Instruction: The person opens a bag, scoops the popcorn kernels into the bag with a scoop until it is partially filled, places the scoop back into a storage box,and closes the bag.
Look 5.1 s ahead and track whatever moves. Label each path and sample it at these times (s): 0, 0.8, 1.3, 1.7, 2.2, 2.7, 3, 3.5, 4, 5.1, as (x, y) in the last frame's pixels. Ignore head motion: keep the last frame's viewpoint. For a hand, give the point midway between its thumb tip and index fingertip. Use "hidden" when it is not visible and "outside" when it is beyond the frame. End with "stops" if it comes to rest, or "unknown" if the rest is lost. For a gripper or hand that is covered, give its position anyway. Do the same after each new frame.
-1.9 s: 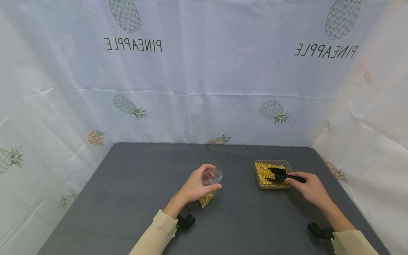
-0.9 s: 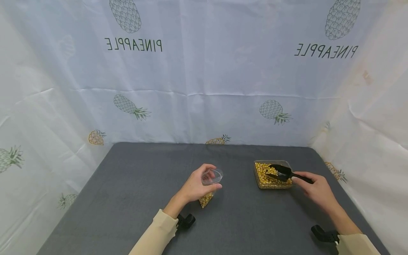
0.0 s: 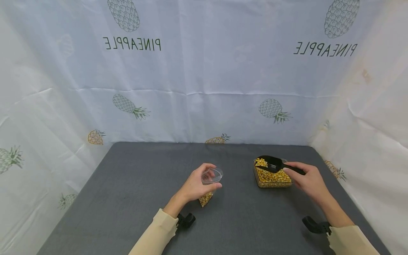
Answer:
black plastic scoop: (275, 164) (263, 159) (254, 160) (246, 160) (238, 163) (233, 166) (232, 167) (230, 170) stops
right hand: (287, 169) (274, 163) (264, 163) (256, 163) (248, 166) (242, 168) (240, 169) (238, 171) (238, 171) (235, 172)

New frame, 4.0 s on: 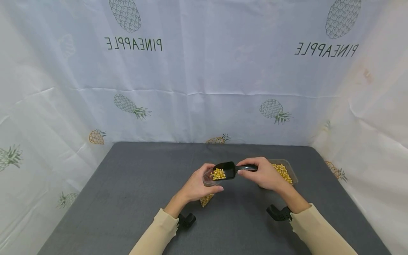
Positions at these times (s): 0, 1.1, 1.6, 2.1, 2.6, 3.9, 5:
black plastic scoop: (230, 169) (229, 169) (229, 169) (234, 167) (243, 168) (263, 168) (290, 172)
right hand: (238, 171) (236, 172) (237, 172) (244, 170) (254, 171) (273, 171) (301, 175)

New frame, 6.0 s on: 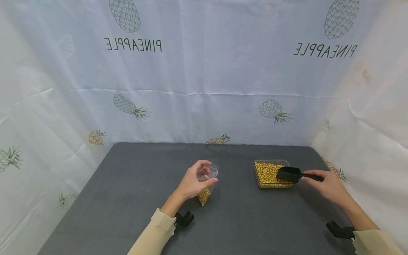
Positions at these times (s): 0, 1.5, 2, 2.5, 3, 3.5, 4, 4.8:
black plastic scoop: (295, 175) (282, 175) (282, 175) (282, 174) (281, 174) (281, 173) (284, 172) (285, 169)
right hand: (305, 178) (289, 178) (289, 178) (289, 177) (288, 177) (288, 176) (292, 176) (295, 174)

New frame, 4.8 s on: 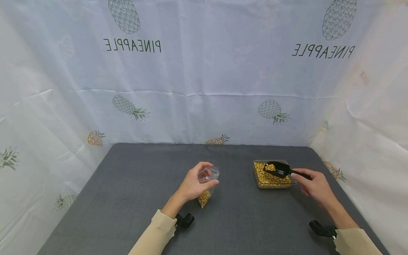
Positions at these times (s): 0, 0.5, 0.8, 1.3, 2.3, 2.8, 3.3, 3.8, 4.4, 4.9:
black plastic scoop: (284, 169) (278, 167) (272, 165) (262, 164) (243, 163) (236, 162) (230, 165) (226, 167) (223, 169) (223, 169)
right hand: (294, 174) (289, 171) (283, 169) (272, 167) (253, 165) (245, 165) (239, 167) (235, 169) (230, 171) (231, 171)

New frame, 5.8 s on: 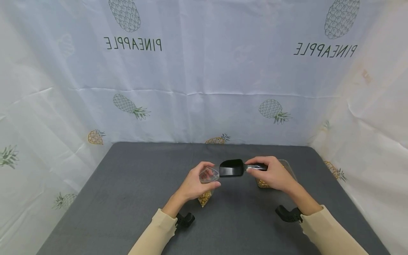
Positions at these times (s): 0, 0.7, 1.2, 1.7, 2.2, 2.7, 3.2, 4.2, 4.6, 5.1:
black plastic scoop: (237, 168) (256, 169) (268, 171) (282, 172) (289, 174) (290, 175) (287, 175) (281, 174) stops
right hand: (248, 170) (268, 172) (280, 174) (293, 174) (299, 175) (299, 176) (296, 178) (288, 177) stops

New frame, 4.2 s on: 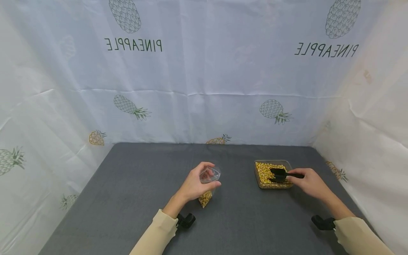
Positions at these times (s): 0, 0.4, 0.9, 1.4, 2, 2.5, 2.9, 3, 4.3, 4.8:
black plastic scoop: (282, 175) (282, 175) (283, 175) (285, 173) (285, 171) (281, 168) (274, 166) (271, 165) (250, 160) (242, 162)
right hand: (289, 178) (289, 178) (291, 177) (294, 177) (296, 175) (293, 172) (286, 169) (283, 169) (261, 163) (253, 164)

